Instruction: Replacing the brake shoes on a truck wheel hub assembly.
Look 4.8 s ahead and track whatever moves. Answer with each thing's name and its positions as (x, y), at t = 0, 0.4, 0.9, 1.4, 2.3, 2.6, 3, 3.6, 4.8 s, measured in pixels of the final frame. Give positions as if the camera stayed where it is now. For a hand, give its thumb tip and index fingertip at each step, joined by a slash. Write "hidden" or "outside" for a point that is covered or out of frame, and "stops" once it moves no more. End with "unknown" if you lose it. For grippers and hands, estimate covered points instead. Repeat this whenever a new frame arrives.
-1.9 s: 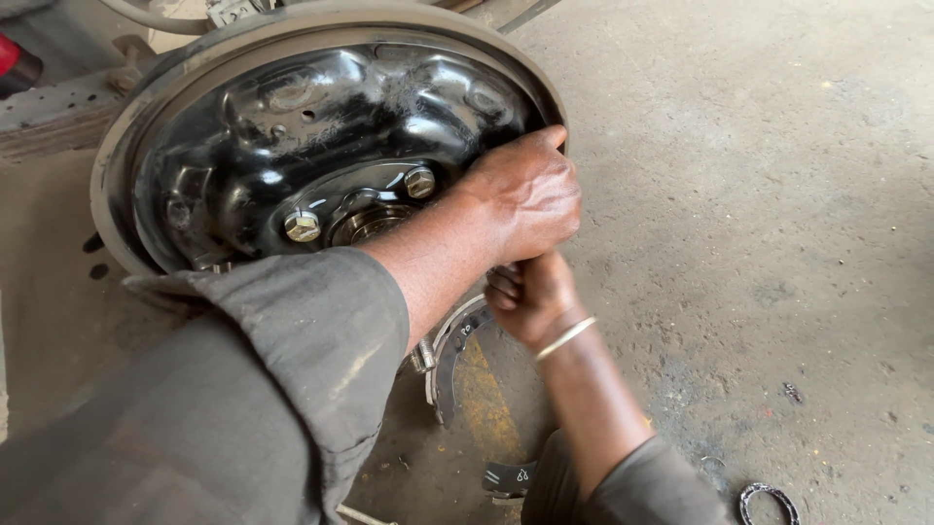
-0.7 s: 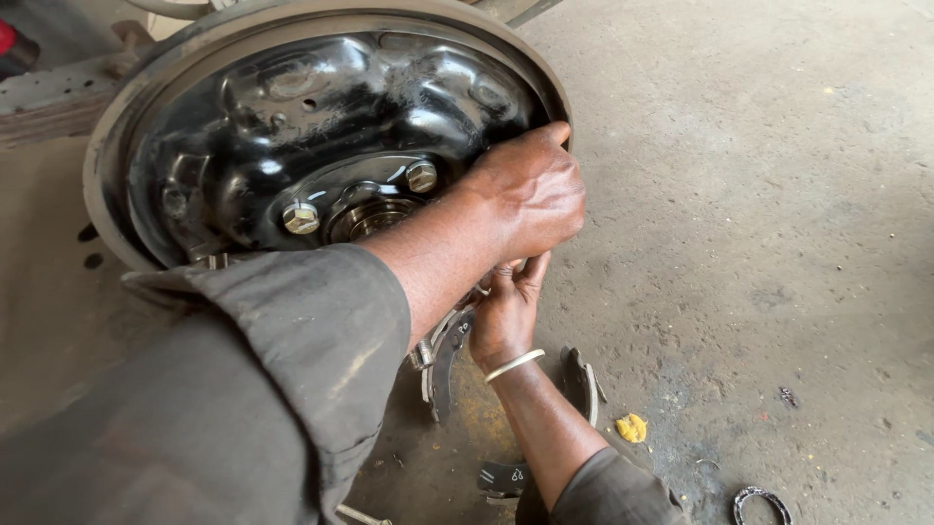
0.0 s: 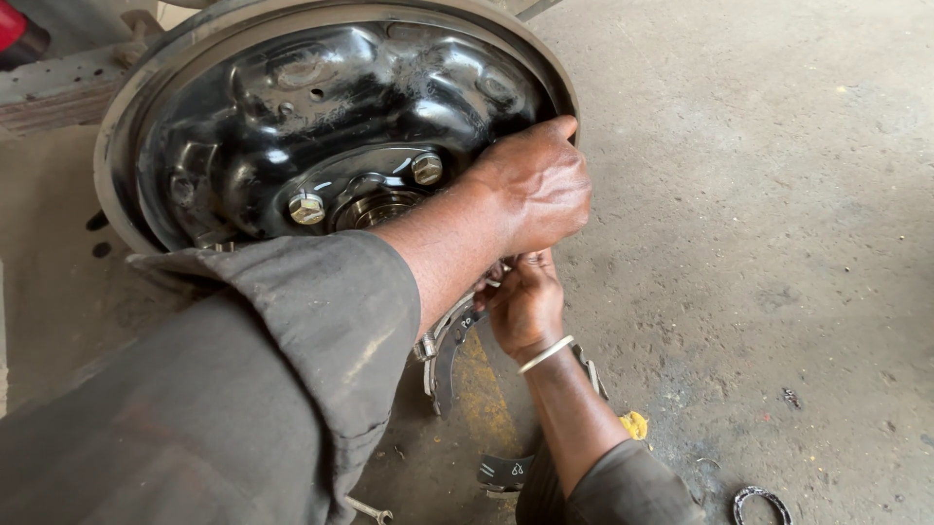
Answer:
left hand: (550, 211)/(524, 219) (542, 211)/(518, 218) (546, 210)/(521, 216) (553, 219)/(527, 222) (547, 211)/(515, 218) (554, 215)/(532, 216) (555, 212)/(535, 214) (553, 213)/(531, 216) (567, 212)/(599, 214)
right hand: (530, 242)/(516, 233) (529, 252)/(523, 249) (537, 247)/(527, 250) (525, 256)/(531, 231) (521, 246)/(534, 234) (548, 231)/(526, 246) (547, 238)/(527, 242) (522, 243)/(528, 229) (547, 210)/(525, 246)

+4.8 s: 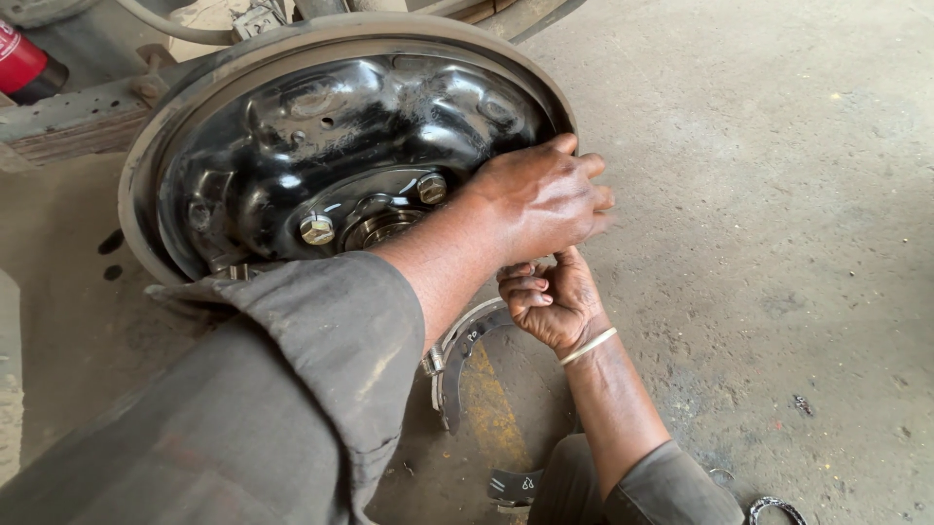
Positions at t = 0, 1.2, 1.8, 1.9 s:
left hand: (569, 225)/(600, 227) (547, 236)/(539, 237) (564, 233)/(559, 230) (572, 233)/(568, 229)
right hand: (549, 224)/(529, 260) (530, 257)/(535, 236) (540, 268)/(542, 245) (543, 286)/(543, 279)

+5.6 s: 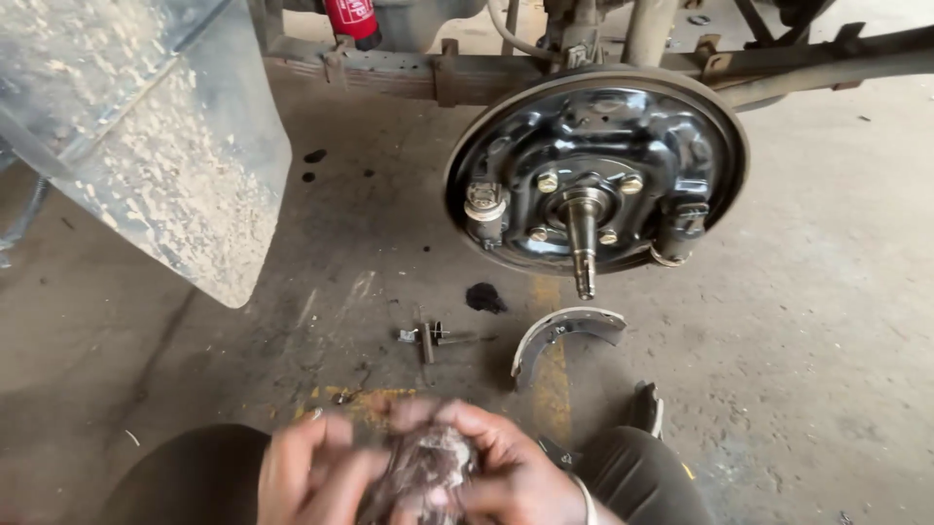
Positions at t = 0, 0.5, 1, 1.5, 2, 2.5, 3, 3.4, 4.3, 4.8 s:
maroon and white cotton waste rag: (429, 470) (491, 417) (477, 412) (467, 424) (483, 371) (452, 423) (468, 400) (469, 420) (512, 399) (541, 375)
black coil spring with hooked ends: (426, 343) (426, 343) (426, 343) (417, 331) (397, 320) (416, 354) (436, 391) (454, 423) (472, 416) (463, 399)
left hand: (390, 506)/(377, 462) (410, 303)/(398, 281) (423, 355)/(407, 368) (427, 341)/(419, 354) (390, 323)/(381, 344) (444, 430)/(433, 460) (455, 428)/(440, 452) (455, 432)/(436, 453) (459, 412)/(439, 433) (440, 384)/(437, 426)
right hand: (451, 477)/(401, 390) (482, 386)/(482, 397) (473, 414)/(479, 387) (457, 432)/(458, 420) (488, 406)/(494, 363) (458, 429)/(460, 391) (457, 439)/(468, 416) (472, 443)/(468, 413) (512, 427)/(495, 396) (534, 374)/(524, 364)

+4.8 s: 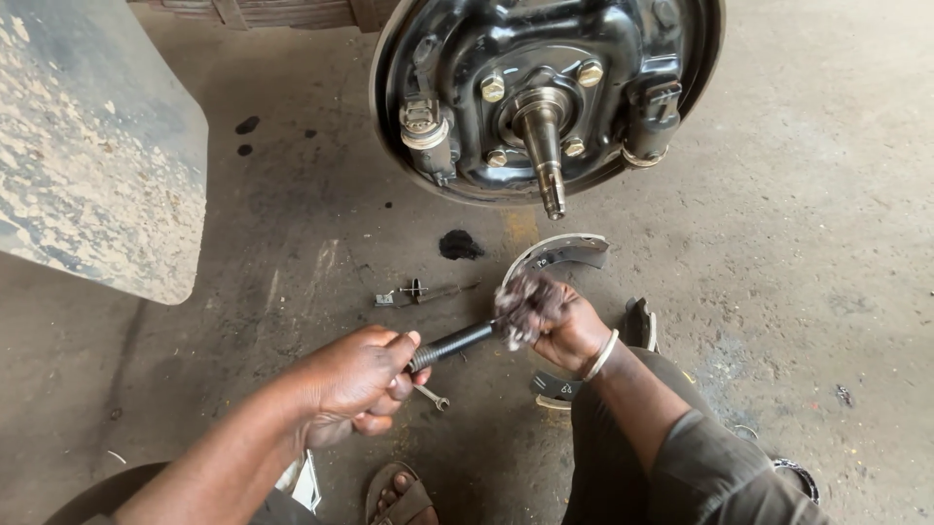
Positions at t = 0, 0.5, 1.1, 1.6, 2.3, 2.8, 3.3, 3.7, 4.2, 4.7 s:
maroon and white cotton waste rag: (527, 308) (521, 294) (451, 382) (430, 384) (454, 325) (437, 336) (431, 319) (405, 314) (394, 323) (386, 308)
black coil spring with hooked ends: (442, 347) (457, 358) (446, 337) (432, 340) (465, 352) (449, 358) (445, 377) (439, 361) (441, 400) (423, 374)
left hand: (413, 334)/(417, 381) (431, 347)/(432, 397) (432, 325)/(439, 371) (408, 322)/(401, 363) (479, 345)/(467, 301) (450, 310)/(445, 317) (449, 326)/(452, 330) (426, 290)/(422, 258) (429, 301)/(434, 246) (432, 288)/(419, 261)
right hand: (519, 307)/(506, 299) (521, 302)/(523, 288) (440, 391)/(434, 381) (473, 339)/(459, 309) (449, 369)/(444, 370) (445, 386)/(462, 338) (444, 388)/(453, 352) (421, 384)/(430, 399) (428, 422)/(431, 425) (441, 361)/(430, 400)

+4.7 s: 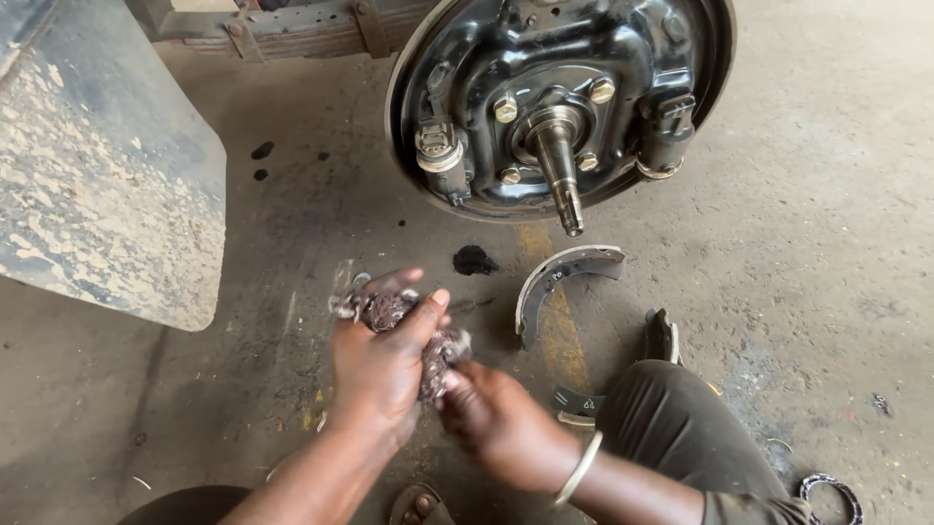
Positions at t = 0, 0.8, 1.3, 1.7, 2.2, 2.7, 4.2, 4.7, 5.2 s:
maroon and white cotton waste rag: (403, 324) (450, 310) (423, 302) (442, 323) (307, 258) (389, 298) (258, 254) (145, 275) (152, 280)
black coil spring with hooked ends: (441, 386) (465, 323) (462, 370) (477, 362) (466, 356) (455, 367) (436, 371) (419, 368) (474, 392)
left hand: (447, 303)/(433, 277) (481, 333)/(490, 339) (434, 297)/(440, 308) (492, 329)/(491, 349) (325, 238)/(342, 289) (388, 300)/(390, 287) (236, 211)/(251, 260) (88, 230)/(110, 246) (71, 262)/(72, 283)
right hand: (457, 373)/(448, 412) (474, 356)/(482, 358) (473, 360)/(470, 405) (480, 375)/(478, 394) (480, 366)/(493, 415) (481, 373)/(495, 418) (487, 359)/(502, 397) (429, 396)/(450, 399) (484, 432)/(495, 425)

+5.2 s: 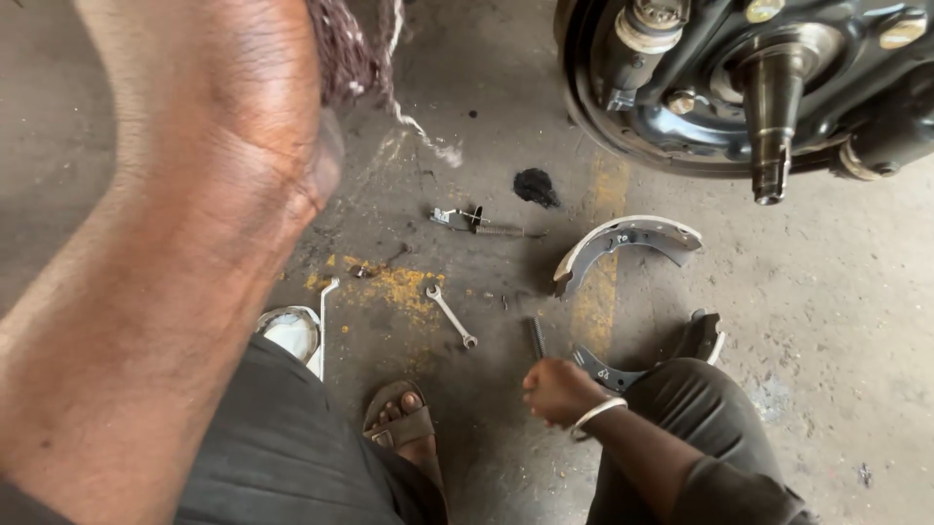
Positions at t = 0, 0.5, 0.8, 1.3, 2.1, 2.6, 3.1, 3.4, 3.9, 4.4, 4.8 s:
maroon and white cotton waste rag: (353, 51) (338, 42) outside (363, 8) (739, 133) (716, 174) (725, 248) (675, 107) (681, 119) (529, 138) (593, 210)
black coil spring with hooked ends: (537, 347) (557, 355) (557, 355) (557, 355) hidden hidden hidden hidden hidden hidden hidden
black coil spring with hooked ends: (498, 229) (498, 229) (500, 244) (499, 221) (556, 277) (557, 310) (588, 322) (543, 295) (547, 293) (538, 282) (566, 327)
left hand: outside outside outside outside (824, 156)/outside (794, 151)/(732, 2) (763, 227)/(682, 114) (772, 129)/(687, 22) (721, 145)/(677, 65) (511, 108)/(542, 103) (647, 203)/(629, 209)
right hand: (523, 388)/(532, 383) (508, 284)/(513, 270) (516, 250)/(513, 224) (516, 233)/(522, 246) (664, 271)/(622, 254) (638, 303)/(612, 302) (697, 303)/(650, 337) (694, 316)/(658, 339) (741, 309)/(696, 368) (762, 311)/(723, 374) (769, 341)/(761, 416)

